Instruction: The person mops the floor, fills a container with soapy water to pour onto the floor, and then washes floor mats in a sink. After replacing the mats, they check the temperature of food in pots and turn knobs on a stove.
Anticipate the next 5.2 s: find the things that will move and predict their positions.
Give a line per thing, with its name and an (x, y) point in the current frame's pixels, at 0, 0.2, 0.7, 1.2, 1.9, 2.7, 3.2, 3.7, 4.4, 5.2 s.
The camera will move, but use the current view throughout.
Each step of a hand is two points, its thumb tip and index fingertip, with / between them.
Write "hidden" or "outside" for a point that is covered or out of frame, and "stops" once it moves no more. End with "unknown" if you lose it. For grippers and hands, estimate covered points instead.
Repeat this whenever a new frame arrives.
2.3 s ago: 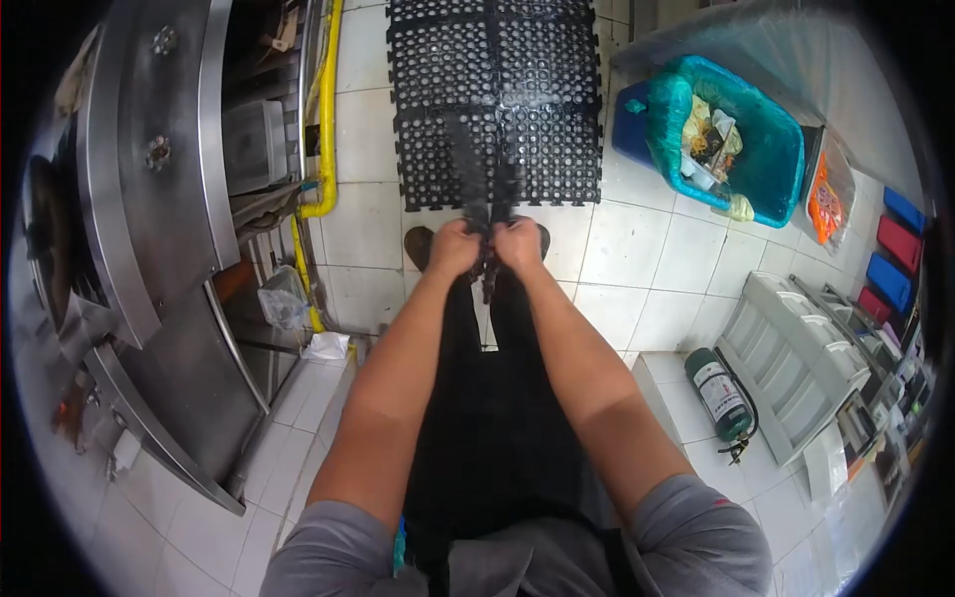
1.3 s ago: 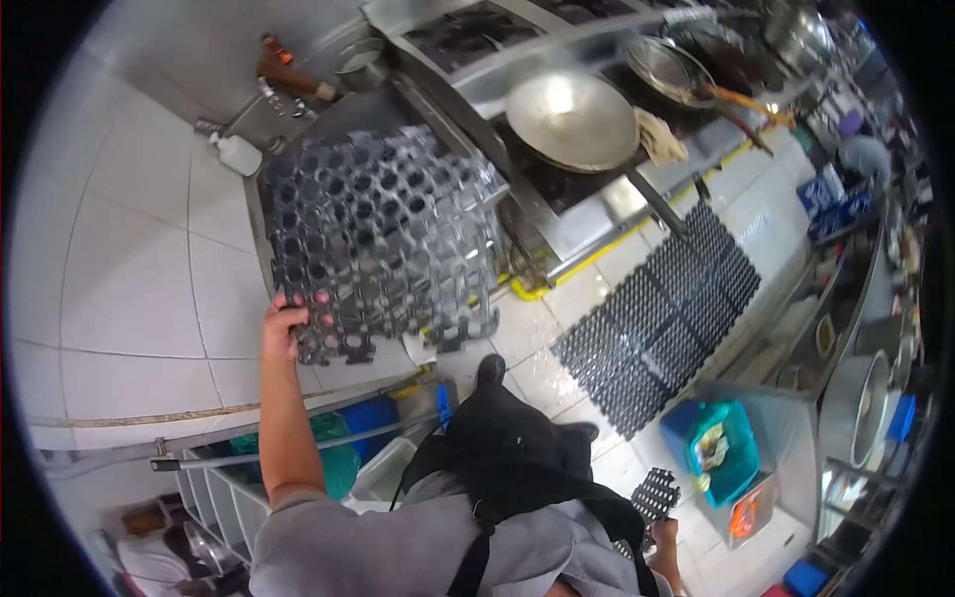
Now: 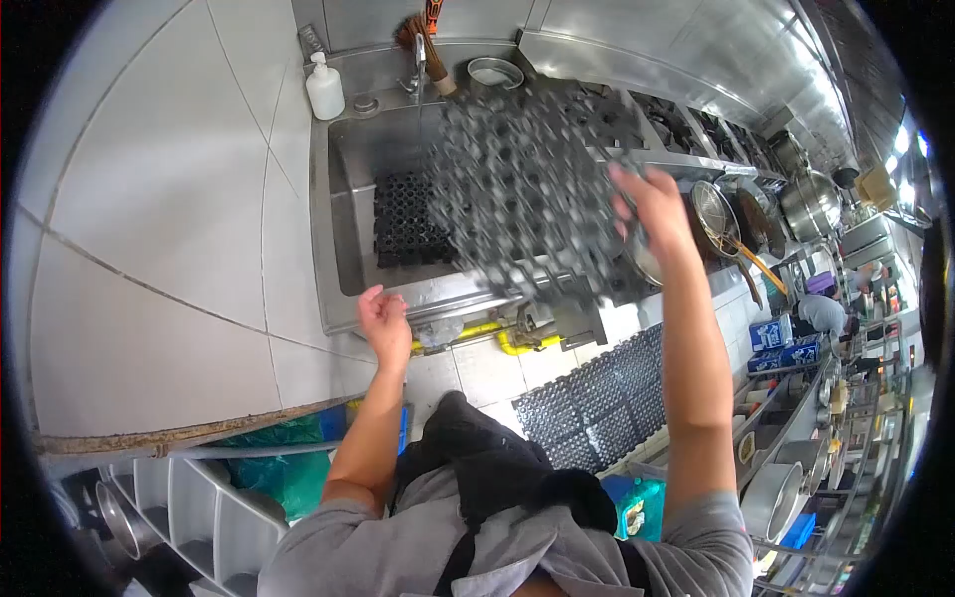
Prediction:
black perforated rubber mat tile: (534, 194) (449, 196) (449, 196) hidden hidden hidden hidden hidden hidden hidden
black perforated rubber mat tile: (546, 413) (546, 413) (546, 413) (546, 413) (546, 413) (553, 423) (591, 416) (559, 411) (485, 442) (490, 430)
black perforated rubber mat tile: (571, 455) (571, 455) (571, 455) (571, 455) (571, 455) (572, 467) (572, 487) (549, 528) (557, 530) (556, 532)
black perforated rubber mat tile: (597, 388) (597, 388) (597, 388) (597, 388) hidden hidden (604, 403) (557, 422) (498, 434) (489, 430)
black perforated rubber mat tile: (618, 436) (618, 436) (618, 436) (618, 436) hidden hidden (598, 451) (561, 482) (559, 487) (555, 487)
left hand: (393, 300)/(381, 287) (406, 326)/(397, 314) (542, 401)/(541, 397) (568, 472)/(563, 470) (544, 441)/(531, 441) (557, 441)/(555, 445) (593, 414)/(592, 418) (571, 426)/(567, 428) (477, 469)/(470, 468) (490, 429)/(488, 430)
right hand: (616, 169)/(618, 168) (564, 188)/(584, 167) (606, 517)/(601, 520) (583, 519)/(578, 520) (559, 473)/(550, 473) (564, 468)/(563, 466) (563, 495)/(561, 494) (542, 541)/(541, 540) stops

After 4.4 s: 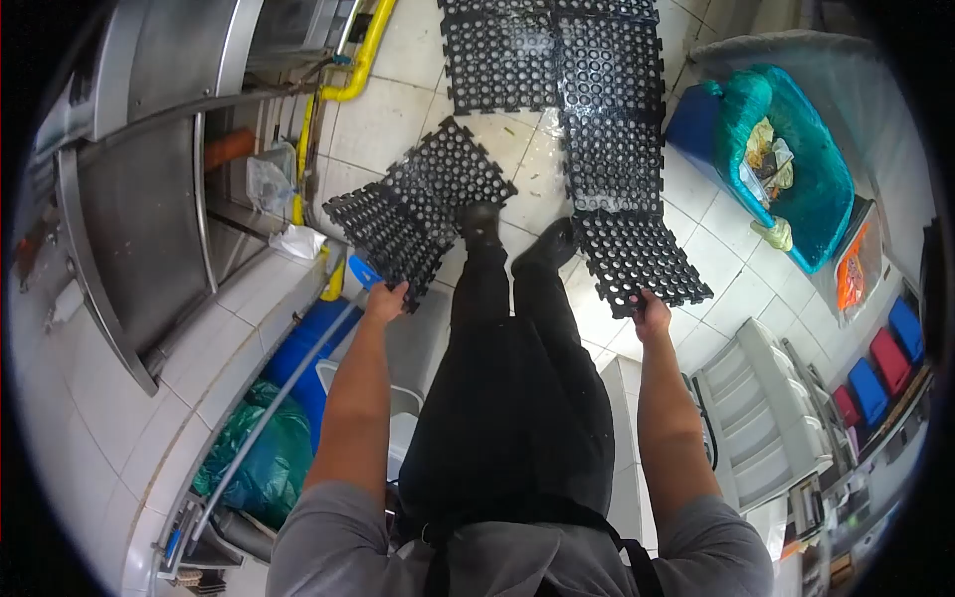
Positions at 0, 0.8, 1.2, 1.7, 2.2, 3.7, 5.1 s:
black perforated rubber mat tile: (388, 239) (346, 241) (327, 230) (384, 131) (490, 153) (64, 293) hidden
black perforated rubber mat tile: (639, 261) (638, 269) (640, 262) (692, 306) (612, 193) (121, 338) hidden
left hand: (405, 285)/(400, 289) (310, 263)/(318, 261) (299, 243)/(304, 246) (380, 174)/(377, 181) (473, 185)/(467, 189) (73, 356)/(76, 353) (368, 401)/(374, 389)
right hand: (645, 291)/(644, 288) (631, 300)/(631, 297) (636, 296)/(635, 291) (676, 310)/(677, 310) (624, 222)/(627, 220) (136, 526)/(131, 496) (649, 348)/(651, 341)

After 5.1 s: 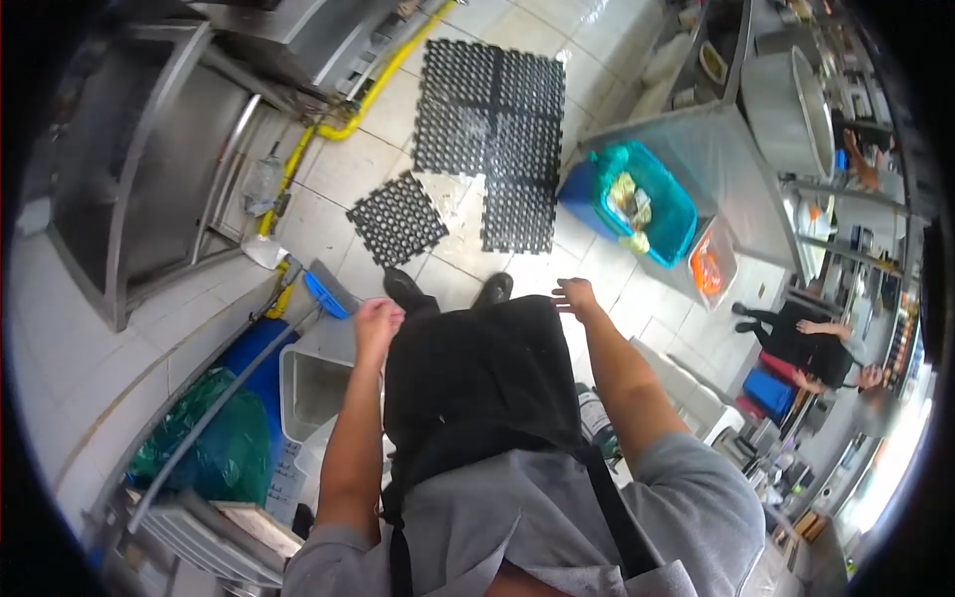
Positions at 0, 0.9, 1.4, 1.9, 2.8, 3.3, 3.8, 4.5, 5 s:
black perforated rubber mat tile: (397, 219) (403, 215) (394, 215) (392, 219) (400, 203) (462, 175) (450, 182) (517, 231) (497, 250)
black perforated rubber mat tile: (519, 215) (515, 223) (517, 222) (517, 224) (554, 267) (570, 265) (626, 300) (583, 256) (552, 269)
left hand: (389, 304)/(391, 300) (399, 237)/(411, 245) (397, 239)/(400, 240) (381, 247)/(383, 245) (365, 211)/(358, 211) (426, 173)/(421, 172) (426, 180)/(418, 178) (495, 216)/(489, 210) (464, 247)/(462, 242)
right hand: (559, 281)/(559, 283) (505, 240)/(498, 245) (507, 243)/(503, 243) (514, 239)/(512, 238) (555, 288)/(553, 285) (581, 283)/(583, 282) (630, 307)/(628, 308) (589, 272)/(589, 270) (569, 289)/(570, 286)

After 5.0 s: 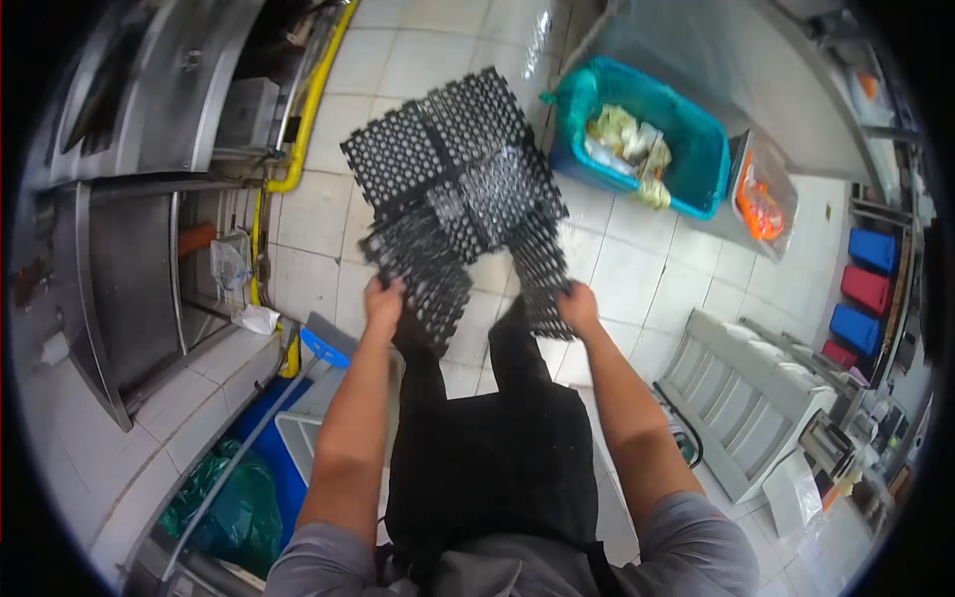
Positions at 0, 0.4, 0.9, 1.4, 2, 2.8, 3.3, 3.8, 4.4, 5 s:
black perforated rubber mat tile: (419, 275) (103, 425) hidden hidden hidden hidden hidden hidden hidden hidden
black perforated rubber mat tile: (543, 272) (612, 375) (340, 401) hidden (102, 274) stops
black perforated rubber mat tile: (425, 216) (425, 216) (425, 216) (425, 216) (425, 216) (425, 216) (425, 216) (428, 241) (367, 253) (338, 267)
black perforated rubber mat tile: (510, 191) (510, 191) (510, 191) (510, 191) (510, 191) (510, 191) (515, 213) (514, 198) (531, 222) (552, 266)
left hand: (398, 280)/(397, 274) (135, 421)/(135, 410) unknown
right hand: (562, 294)/(565, 289) (625, 393)/(632, 382) (391, 445)/(401, 419) unknown

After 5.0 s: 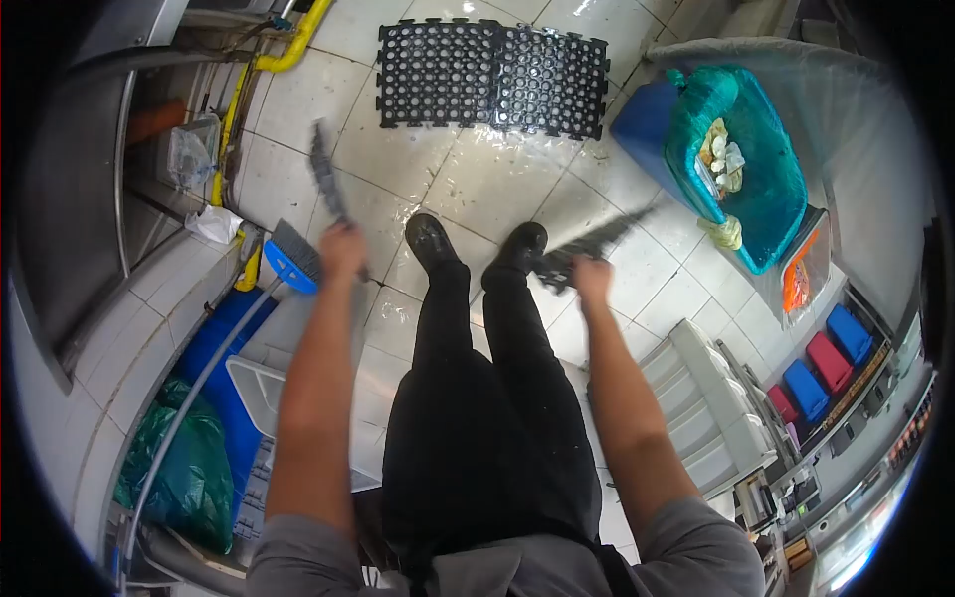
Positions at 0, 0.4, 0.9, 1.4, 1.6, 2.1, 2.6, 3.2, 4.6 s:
black perforated rubber mat tile: (331, 187) (414, 190) (461, 210) hidden hidden hidden hidden hidden hidden
black perforated rubber mat tile: (589, 248) (546, 194) (505, 202) (659, 266) (624, 249) hidden hidden hidden hidden
black perforated rubber mat tile: (551, 84) (551, 84) (551, 84) (551, 84) (551, 84) (551, 84) (551, 84) (551, 84) (546, 105)
left hand: (355, 230)/(354, 236) (410, 219)/(408, 225) (460, 242)/(457, 248) unknown
right hand: (576, 259)/(575, 270) (561, 225)/(567, 232) (526, 250)/(536, 254) (679, 325)/(690, 318) (672, 400)/(690, 370) unknown

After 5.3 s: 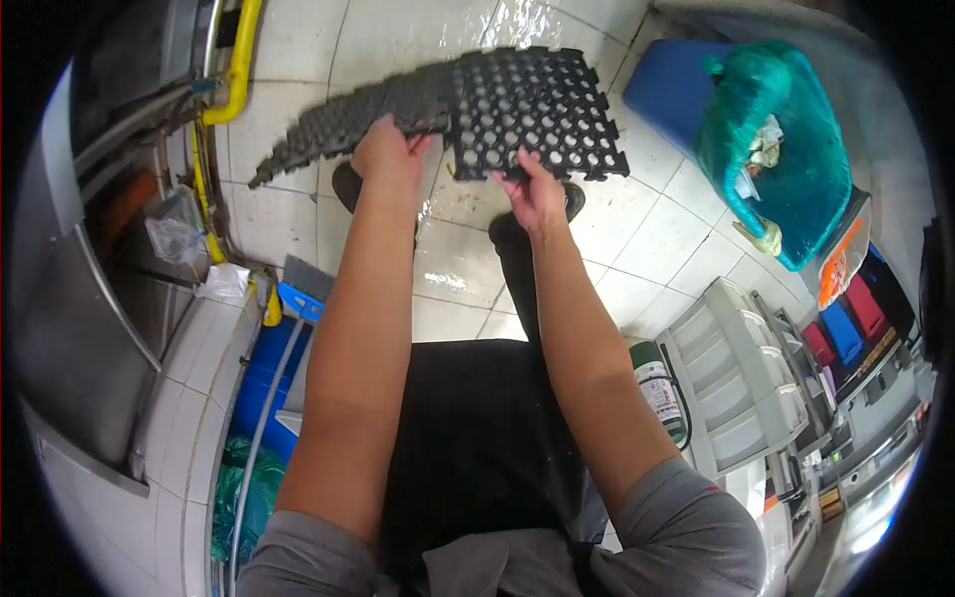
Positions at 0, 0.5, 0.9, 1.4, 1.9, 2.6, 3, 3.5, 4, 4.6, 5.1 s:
black perforated rubber mat tile: (358, 119) (318, 200) (284, 196) (417, 184) (176, 486) (64, 443) (64, 443) (64, 443) hidden hidden hidden
black perforated rubber mat tile: (534, 113) (603, 201) (660, 301) (588, 245) (678, 393) (627, 458) (410, 596) hidden (57, 316) stops
left hand: (389, 115)/(395, 118) (295, 241)/(298, 243) (313, 263)/(311, 261) (373, 282)/(372, 271) (207, 584)/(207, 581) (106, 542)/(107, 530) (132, 517)/(132, 508) (130, 547)/(128, 541) (71, 477)/(69, 465) (51, 381)/(53, 357) unknown
right hand: (524, 151)/(522, 147) (648, 249)/(651, 247) (654, 313)/(652, 319) (611, 316)/(608, 319) (687, 421)/(687, 423) outside outside unknown

